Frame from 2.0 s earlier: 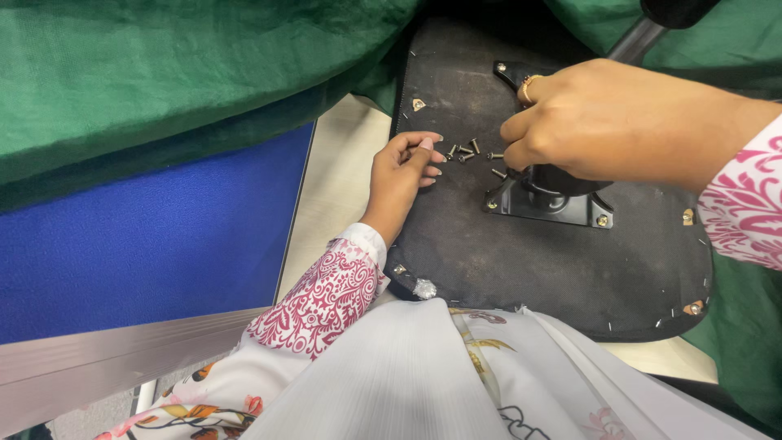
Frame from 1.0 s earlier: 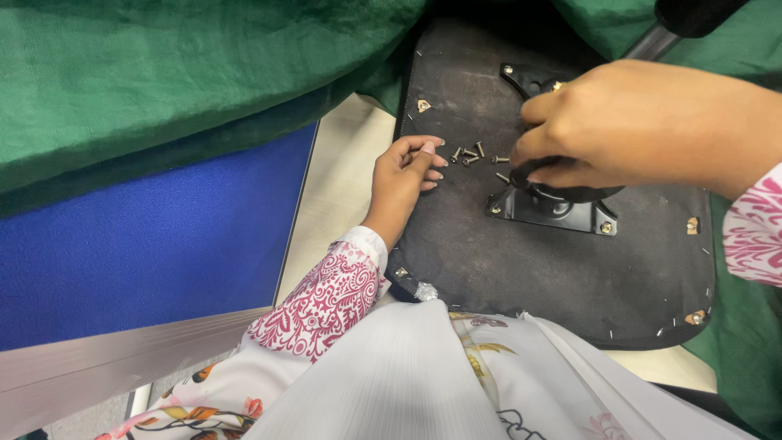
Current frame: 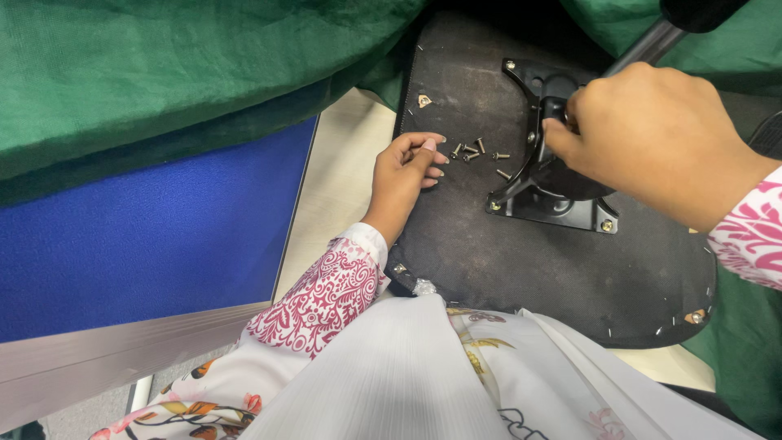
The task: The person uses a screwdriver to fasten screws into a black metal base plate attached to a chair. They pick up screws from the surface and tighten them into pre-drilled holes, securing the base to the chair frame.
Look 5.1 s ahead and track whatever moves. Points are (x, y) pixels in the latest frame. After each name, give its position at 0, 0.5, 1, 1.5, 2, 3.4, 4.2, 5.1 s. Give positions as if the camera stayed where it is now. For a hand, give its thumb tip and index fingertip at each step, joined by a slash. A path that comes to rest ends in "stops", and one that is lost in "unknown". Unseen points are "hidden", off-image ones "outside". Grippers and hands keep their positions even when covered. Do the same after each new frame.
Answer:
black-handled screwdriver: (553, 122) (556, 164) (560, 152) (569, 166) (550, 181) (515, 146) hidden (571, 212)
left hand: (432, 144)/(441, 140) (431, 141)/(439, 137) (429, 141)/(438, 138) (430, 141)/(439, 138) (432, 146)/(439, 141) (430, 147)/(441, 142) (436, 148)/(447, 144) (481, 186)/(468, 165)
right hand: (556, 132)/(598, 140) (546, 194)/(574, 153) (561, 179)/(560, 137) (582, 188)/(551, 153) (558, 200)/(550, 177) (499, 175)/(505, 144) (482, 161)/(512, 149) (612, 219)/(574, 210)

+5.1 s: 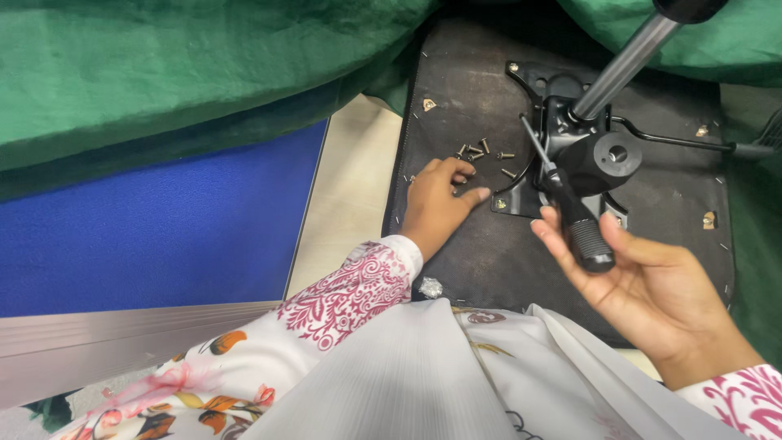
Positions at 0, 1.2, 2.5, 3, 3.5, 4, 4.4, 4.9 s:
black-handled screwdriver: (572, 214) (544, 225) (510, 69) (491, 50) (471, 39) (466, 12) (468, 15) (471, 7)
left hand: (485, 193)/(472, 172) (521, 212)/(478, 171) (426, 123)/(428, 99) (417, 94)/(423, 71) (465, 67)/(476, 32) (487, 50)/(491, 32) (488, 53)/(492, 29) (488, 52)/(484, 26)
right hand: (611, 219)/(575, 213) (546, 249)/(540, 223) (505, 74)/(519, 54) (492, 58)/(505, 43) (462, 11)/(484, 7) (455, 17)/outside (461, 18)/outside (454, 24)/outside

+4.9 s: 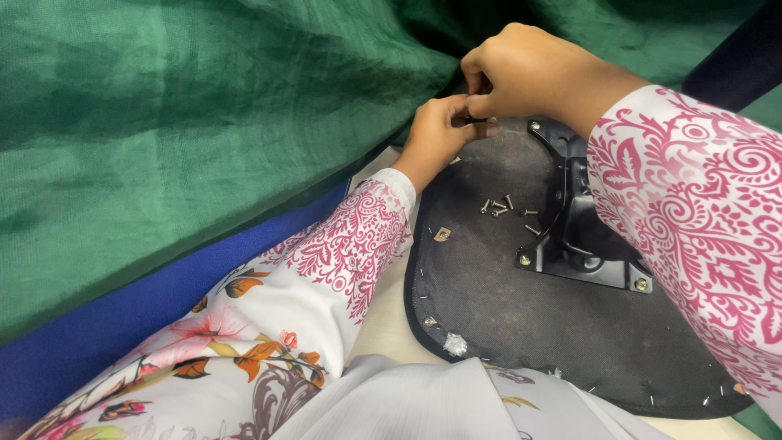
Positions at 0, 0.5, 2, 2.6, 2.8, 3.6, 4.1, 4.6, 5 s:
black-handled screwdriver: (478, 98) (473, 115) (690, 49) (686, 49) (618, 69) (468, 99) (471, 104) stops
left hand: (494, 131)/(490, 109) (480, 134)/(498, 118) (741, 69)/(727, 46) (749, 64)/(721, 54) (642, 95)/(641, 76) (477, 131)/(475, 105) (473, 143)/(475, 116) stops
right hand: (463, 115)/(483, 94) (473, 81)/(496, 88) (636, 91)/(657, 74) (634, 92)/(650, 80) (609, 119)/(628, 106) (469, 90)/(477, 73) (451, 96)/(474, 87) (458, 95)/(478, 86) (460, 107)/(469, 91)

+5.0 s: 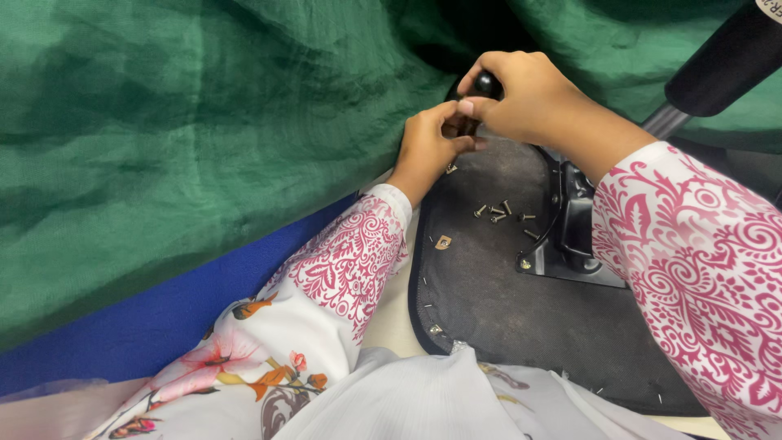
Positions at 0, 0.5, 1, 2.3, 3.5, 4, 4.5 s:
left hand: (479, 143)/(474, 120) (489, 146)/(467, 127) (488, 141)/(458, 120) (482, 151)/(482, 127) stops
right hand: (462, 108)/(470, 91) (465, 94)/(492, 80) (451, 105)/(473, 75) (478, 113)/(465, 97) (470, 112)/(462, 86) (465, 106)/(469, 83) (480, 100)/(479, 70)

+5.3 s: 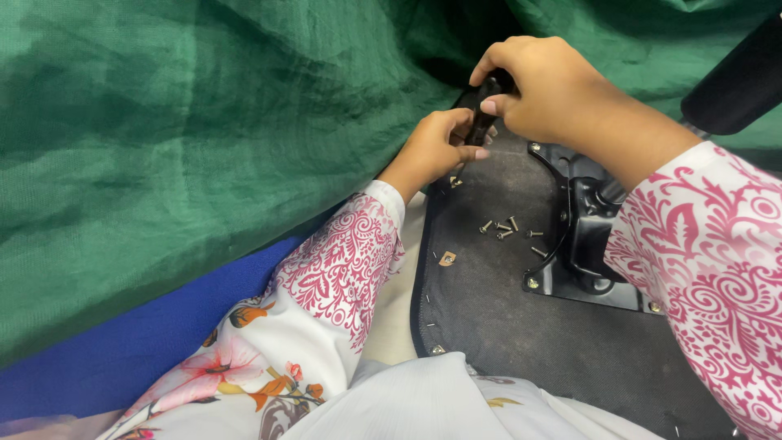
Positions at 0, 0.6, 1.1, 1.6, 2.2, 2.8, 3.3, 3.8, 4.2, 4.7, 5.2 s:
left hand: (493, 157)/(489, 132) (490, 159)/(472, 135) (491, 160)/(473, 135) (489, 156)/(487, 133) (493, 154)/(478, 131) (495, 155)/(474, 126) (484, 155)/(481, 130) (480, 155)/(481, 133) (476, 153)/(474, 137) stops
right hand: (479, 108)/(478, 76) (475, 98)/(499, 66) (473, 98)/(495, 71) (479, 98)/(485, 75) (482, 92)/(493, 66) (481, 104)/(496, 79) (483, 111)/(482, 81) (469, 117)/(487, 73) (473, 104)/(493, 64) (481, 96)/(487, 62) (486, 99)/(484, 70)

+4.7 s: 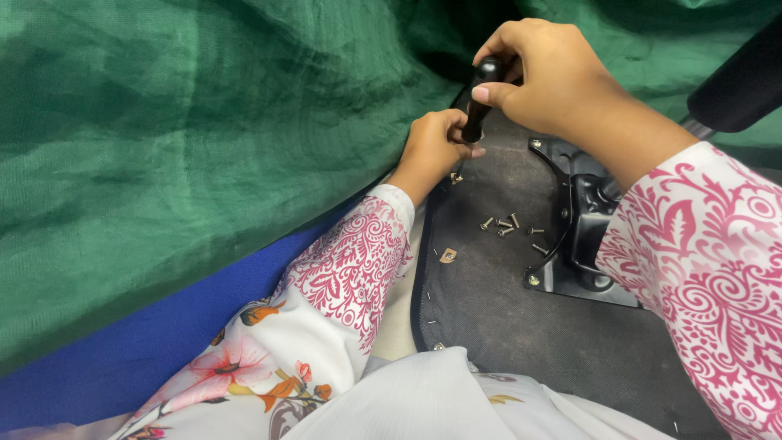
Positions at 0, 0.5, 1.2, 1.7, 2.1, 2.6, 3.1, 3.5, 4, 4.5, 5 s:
black-handled screwdriver: (479, 108) (485, 111) (476, 110) (485, 107) (486, 112) (490, 113) (484, 110) (491, 110) stops
left hand: (477, 154)/(472, 137) (477, 153)/(474, 141) (471, 154)/(470, 143) (479, 153)/(477, 142) (481, 156)/(474, 147) (484, 155)/(468, 148) (483, 156)/(471, 148) (481, 157)/(467, 152) (481, 160)/(468, 152) (484, 156)/(478, 146) (479, 157)/(473, 152)
right hand: (480, 96)/(486, 62) (485, 99)/(483, 69) (473, 100)/(485, 64) (483, 101)/(478, 64) (486, 108)/(478, 74) (478, 100)/(488, 69) (472, 103)/(499, 64) (471, 103)/(495, 64) (482, 109)/(509, 72) (486, 110)/(485, 65) (485, 107)/(486, 61)

